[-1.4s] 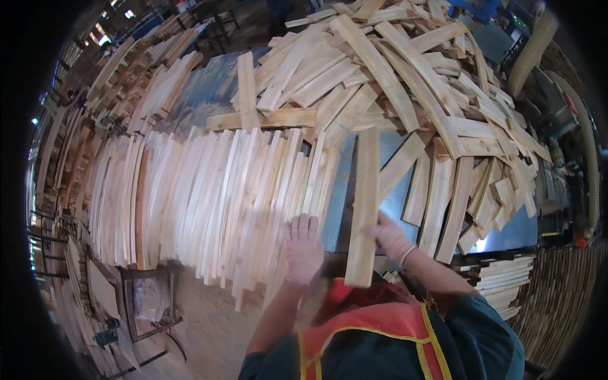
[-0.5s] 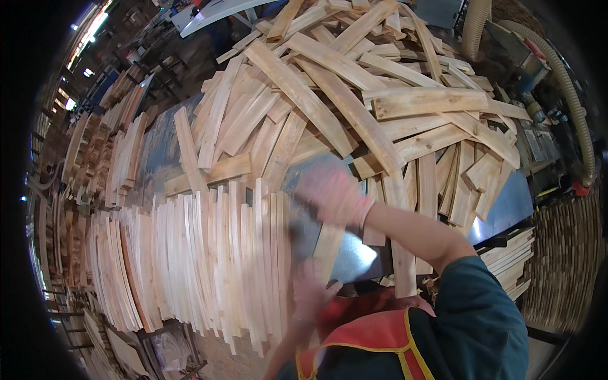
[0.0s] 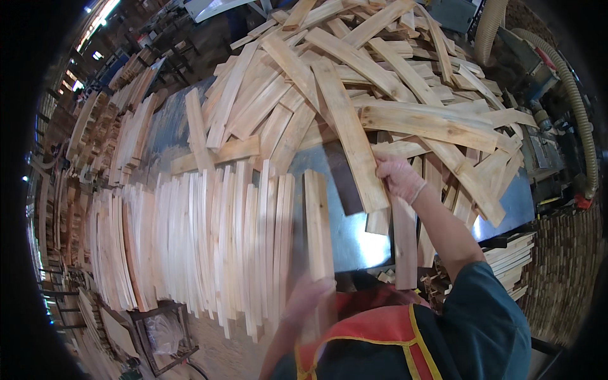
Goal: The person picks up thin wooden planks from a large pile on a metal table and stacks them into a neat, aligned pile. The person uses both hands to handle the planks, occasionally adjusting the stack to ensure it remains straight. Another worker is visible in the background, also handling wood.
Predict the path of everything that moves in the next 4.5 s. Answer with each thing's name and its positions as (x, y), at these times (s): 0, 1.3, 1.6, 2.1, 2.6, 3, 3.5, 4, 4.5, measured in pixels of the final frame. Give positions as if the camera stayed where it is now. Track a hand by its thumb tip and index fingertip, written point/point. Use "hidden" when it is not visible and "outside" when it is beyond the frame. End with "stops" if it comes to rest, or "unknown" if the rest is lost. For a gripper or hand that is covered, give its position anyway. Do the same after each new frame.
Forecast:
tan wooden plank: (319, 242) (218, 265) stops
wide pale wooden plank: (350, 135) (292, 245) (292, 245) (292, 245) hidden hidden hidden hidden hidden
pale wooden plank: hidden (351, 192) (327, 235) (301, 239) (301, 239) hidden hidden hidden hidden
tan wooden plank: hidden (390, 212) (390, 212) (396, 214) (332, 246) (305, 238) (305, 238) hidden hidden
wide pale wooden plank: hidden (284, 147) (284, 147) (284, 147) (284, 147) (274, 131) (319, 175) (311, 253) (308, 240)
knotty wooden plank: hidden (425, 196) (425, 196) (425, 196) (425, 196) (425, 196) (425, 196) (425, 196) (376, 222)
left hand: (331, 284)/(318, 266) (266, 268)/(244, 251) (318, 286)/(298, 265) (304, 285)/(298, 263) (319, 283)/(300, 262) (310, 276)/(303, 256) (308, 275)/(302, 255) (317, 276)/(305, 255) (316, 281)/(306, 258)
right hand: (378, 173)/(363, 155) (358, 221)/(361, 192) (324, 246)/(328, 225) (374, 225)/(382, 196) (324, 234)/(328, 228) (310, 178)/(320, 154) (331, 225)/(333, 209) (338, 267)/(340, 252) (365, 222)/(373, 213)

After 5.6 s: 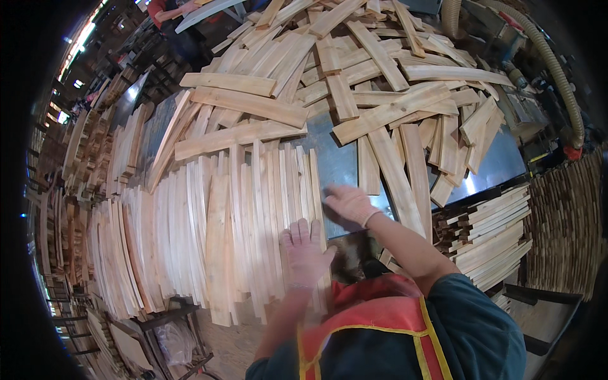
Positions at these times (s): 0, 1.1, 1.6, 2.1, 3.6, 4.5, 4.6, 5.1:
pinkish wooden plank: (396, 182) (330, 209) (308, 214) (300, 218) (229, 242) stops
pale wooden plank: hidden hidden (333, 214) (320, 216) (318, 208) hidden hidden hidden
knotty wooden plank: (391, 112) (391, 112) (391, 112) (391, 112) (372, 192) (322, 205) stops
pale wooden plank: (367, 157) (367, 157) (367, 157) (367, 157) (367, 157) (353, 154) (368, 156) (372, 203)
left hand: (333, 248)/(314, 222) (331, 246)/(309, 224) (315, 250)/(300, 227) (318, 231)/(299, 211) (332, 247)/(317, 226) (334, 240)/(328, 222) (334, 242)/(326, 221) (335, 242)/(326, 216)
right hand: (332, 199)/(338, 192) (328, 248)/(329, 225) (333, 247)/(335, 240) (331, 239)/(327, 229) (371, 203)/(371, 191) (347, 165)/(357, 141) (362, 173)/(370, 146) (384, 233)/(389, 205)

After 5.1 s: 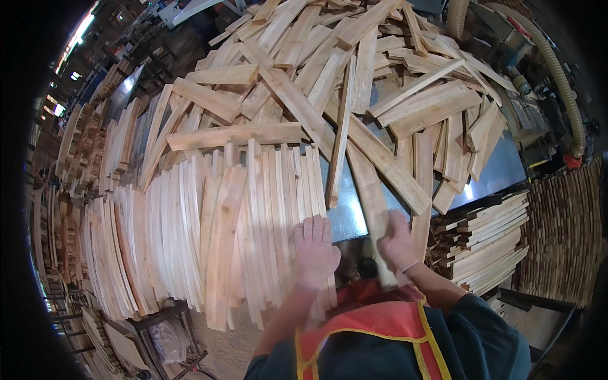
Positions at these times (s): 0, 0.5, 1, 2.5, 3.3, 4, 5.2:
pale wooden plank: (372, 209) (353, 216) (353, 216) (353, 216) hidden hidden hidden
thin pale wooden plank: (341, 131) (345, 129) (330, 203) (317, 202) hidden hidden hidden
tan wooden plank: (383, 160) (383, 160) (367, 147) (339, 190) (339, 186) hidden hidden
wide pale wooden plank: hidden hidden hidden (352, 65) (339, 98) (357, 213) (350, 201)
left hand: (333, 247)/(324, 221) (333, 246)/(326, 219) (343, 244)/(323, 222) (354, 246)/(334, 221) (352, 244)/(339, 220) (366, 244)/(346, 215) (369, 238)/(353, 214)
right hand: (383, 239)/(389, 210) (336, 165)/(344, 155) (378, 217)/(381, 191) (340, 197)/(342, 186) (352, 134)/(351, 130) (378, 218)/(377, 207) (372, 204)/(371, 189)

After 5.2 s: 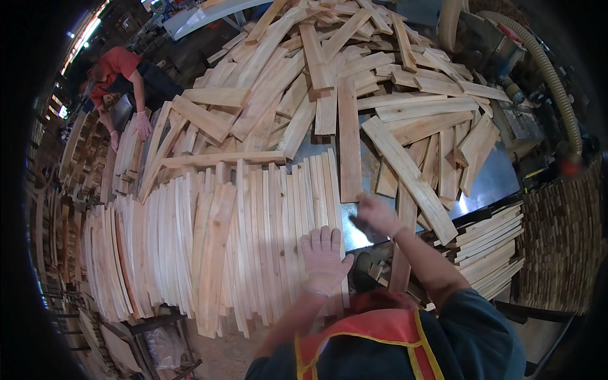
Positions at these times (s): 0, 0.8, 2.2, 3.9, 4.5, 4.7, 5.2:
long pale wooden plank: (349, 141) (346, 226) hidden hidden hidden hidden hidden
large bundle of wooden planks: hidden (305, 233) (311, 240) (192, 182) (192, 247) stops
left hand: (354, 254)/(339, 230) (358, 257)/(341, 231) (273, 310)/(288, 299) (132, 232)/(108, 212) (156, 262)/(164, 258) (169, 263)/(172, 267) (160, 272)/(165, 268)
right hand: (359, 221)/(358, 206) (367, 244)/(370, 232) (350, 238)/(360, 218) (271, 160)/(271, 144) (206, 246)/(218, 230) (193, 253)/(220, 229) (194, 252)/(219, 226)

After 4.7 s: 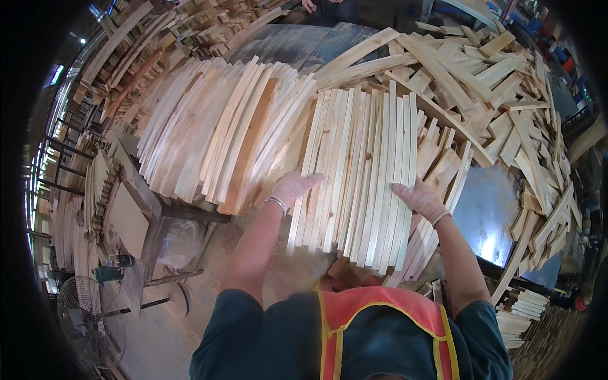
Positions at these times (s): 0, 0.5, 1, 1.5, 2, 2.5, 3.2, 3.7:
large bundle of wooden planks: (357, 176) (349, 176) (365, 172) (377, 155) stops
small bunch of wooden planks: hidden hidden (294, 150) (307, 148) (295, 139) (273, 138) (285, 149) (272, 141)
left hand: (321, 176)/(301, 179) (296, 177)/(298, 176) (297, 168)/(283, 161) (291, 168)/(277, 137) (229, 163)/(223, 135) (229, 161)/(215, 137) (232, 179)/(225, 152) (237, 189)/(246, 177)
right hand: (392, 187)/(411, 180) (388, 186)/(409, 176) (406, 180)/(429, 155) (299, 132)/(317, 124) (283, 122)/(309, 116) (268, 133)/(273, 131) (286, 141)/(289, 136) (285, 136)/(288, 130)

